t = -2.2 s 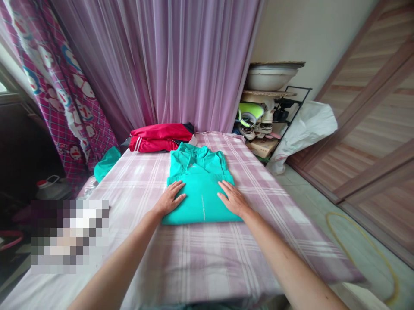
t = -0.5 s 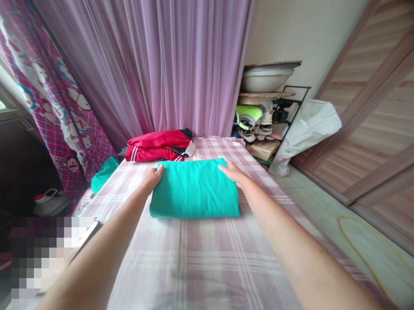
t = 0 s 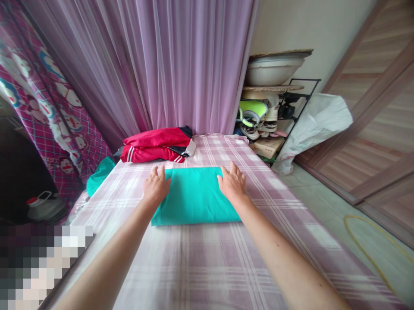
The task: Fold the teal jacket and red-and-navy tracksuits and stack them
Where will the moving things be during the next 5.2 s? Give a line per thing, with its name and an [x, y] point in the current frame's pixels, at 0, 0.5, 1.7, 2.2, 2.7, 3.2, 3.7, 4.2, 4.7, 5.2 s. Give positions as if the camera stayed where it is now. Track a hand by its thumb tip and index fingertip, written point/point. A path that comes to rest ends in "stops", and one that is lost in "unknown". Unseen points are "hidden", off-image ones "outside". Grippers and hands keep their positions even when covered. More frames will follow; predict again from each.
left hand: [171, 178]/[165, 166] [191, 180]/[188, 173] [178, 185]/[172, 178] [183, 183]/[176, 176] [185, 192]/[182, 183] [154, 225]/[158, 223] [156, 226]/[159, 230] [148, 228]/[149, 232] [152, 230]/[153, 231] [146, 233]/[144, 236]
right hand: [218, 175]/[220, 167] [195, 176]/[198, 173] [187, 175]/[190, 170] [214, 187]/[216, 179] stops

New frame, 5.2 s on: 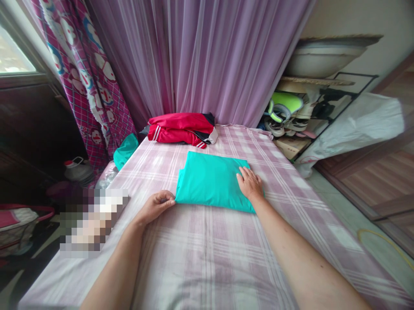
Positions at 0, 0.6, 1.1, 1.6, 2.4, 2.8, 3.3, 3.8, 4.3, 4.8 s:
teal jacket: [213, 181] [212, 182] [217, 183] [214, 185] [215, 183] [222, 170] [251, 139] [252, 143] stops
left hand: [176, 202]/[172, 204] [175, 185]/[176, 186] [210, 169]/[204, 161] unknown
right hand: [238, 175]/[239, 168] [238, 175]/[239, 168] [236, 173]/[237, 166] [226, 165]/[227, 160] [249, 186]/[254, 187] [256, 165]/[257, 163] [276, 135]/[282, 131] [247, 149]/[249, 142] [225, 158]/[222, 153] [237, 163]/[231, 163]

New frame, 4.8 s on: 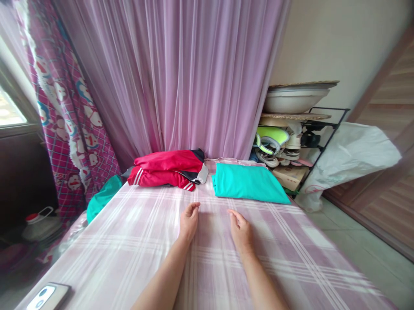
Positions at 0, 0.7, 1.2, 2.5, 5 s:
red-and-navy tracksuit jacket: [169, 161] [172, 162] [172, 162] [161, 204] [192, 271]
left hand: [197, 207]/[200, 205] [171, 175]/[171, 169] [164, 174]/[164, 173] [185, 256]/[187, 261] unknown
right hand: [232, 213]/[226, 210] [233, 209]/[228, 210] [232, 210]/[226, 210] [190, 180]/[193, 178] [292, 281]/[295, 287]

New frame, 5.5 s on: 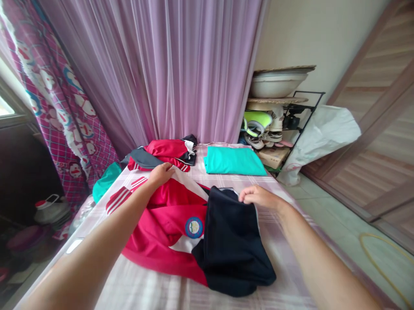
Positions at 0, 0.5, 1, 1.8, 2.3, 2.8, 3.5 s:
red-and-navy tracksuit jacket: [188, 231] [189, 222] [187, 231] [187, 217] [193, 200] [194, 200] [190, 204]
left hand: [173, 170]/[173, 171] [198, 160]/[197, 160] [193, 210]/[198, 207] [151, 191]/[158, 185] [144, 152]/[142, 149] [142, 188]/[134, 187] [127, 218]/[130, 203]
right hand: [243, 204]/[238, 207] [212, 169]/[212, 168] [196, 170]/[195, 170] [253, 131]/[254, 130] [219, 138]/[222, 127] [238, 195]/[239, 195] [251, 190]/[252, 183]

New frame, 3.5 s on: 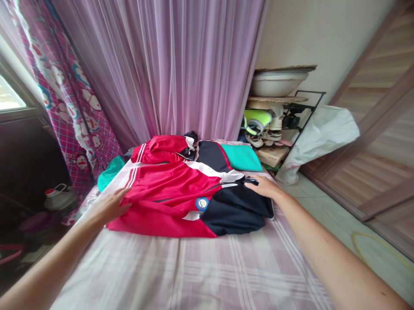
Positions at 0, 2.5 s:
red-and-navy tracksuit jacket: [188, 195] [188, 210]
left hand: [129, 204]/[133, 191] [133, 215]/[134, 217]
right hand: [246, 184]/[247, 177] [240, 188]/[240, 188]

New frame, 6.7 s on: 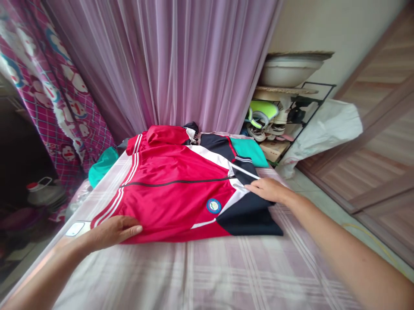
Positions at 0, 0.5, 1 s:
left hand: [144, 225]/[135, 234] [113, 209]/[117, 204] [120, 211]/[112, 203]

